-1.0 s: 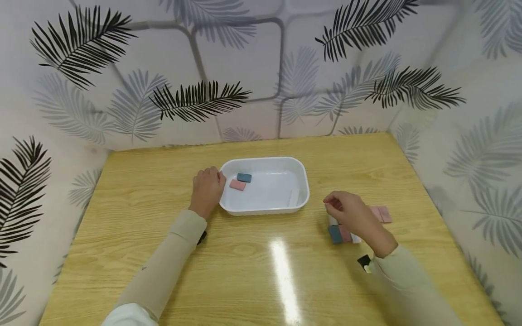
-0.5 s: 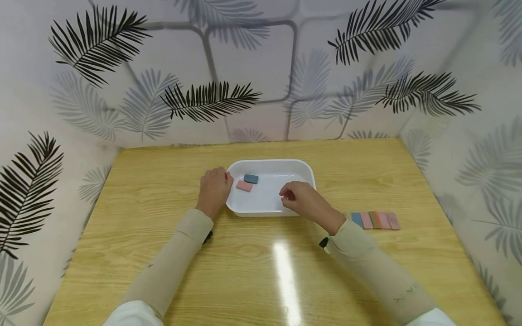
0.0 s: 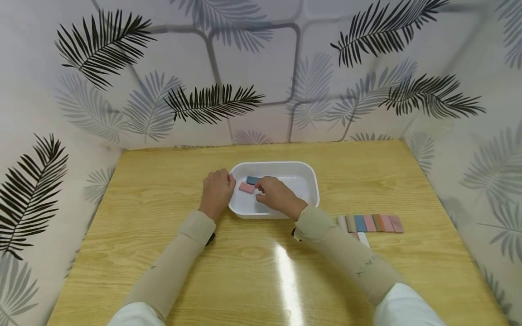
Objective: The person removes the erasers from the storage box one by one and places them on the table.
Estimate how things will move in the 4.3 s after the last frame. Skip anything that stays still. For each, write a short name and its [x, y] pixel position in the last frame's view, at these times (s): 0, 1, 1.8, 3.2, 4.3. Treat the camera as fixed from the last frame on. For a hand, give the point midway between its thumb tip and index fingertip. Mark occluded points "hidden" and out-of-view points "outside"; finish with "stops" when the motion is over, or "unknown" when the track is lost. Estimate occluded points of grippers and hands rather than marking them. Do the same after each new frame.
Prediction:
pink eraser: [246, 187] [244, 188] [270, 183] [338, 200] [377, 239]
right hand: [259, 190] [250, 189] [274, 185] [335, 199] [372, 237]

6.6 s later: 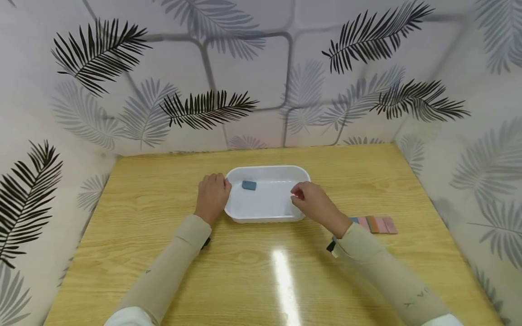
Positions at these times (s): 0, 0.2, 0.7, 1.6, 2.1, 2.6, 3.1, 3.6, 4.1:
blue eraser: [249, 185] [249, 185] [249, 185] [248, 187] [256, 183] [256, 182] [260, 177] [275, 182] [300, 188]
right hand: [291, 194] [278, 190] [260, 186] [253, 188] [260, 185] [262, 184] [266, 179] [280, 184] [303, 190]

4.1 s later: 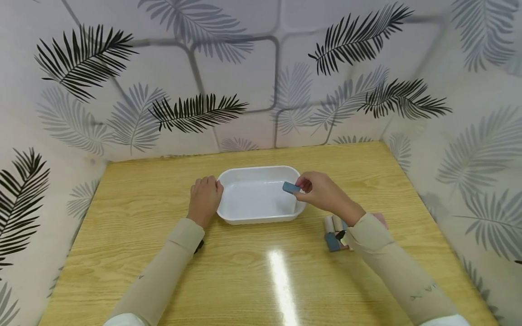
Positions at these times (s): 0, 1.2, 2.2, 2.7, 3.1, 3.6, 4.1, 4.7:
blue eraser: [291, 188] [339, 214] [369, 236] stops
right hand: [294, 190] [339, 213] [365, 234] [362, 234] [362, 235] [356, 215] [304, 199] [285, 199]

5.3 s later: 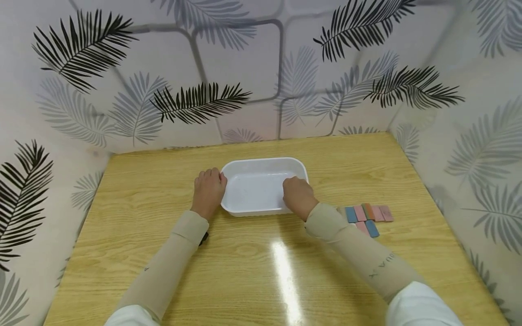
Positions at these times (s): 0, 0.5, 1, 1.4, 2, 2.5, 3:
white eraser: hidden hidden hidden hidden [278, 188] [277, 182] [313, 183]
right hand: [288, 191] [287, 190] [286, 189] [285, 191] [280, 189] [282, 184] [310, 186]

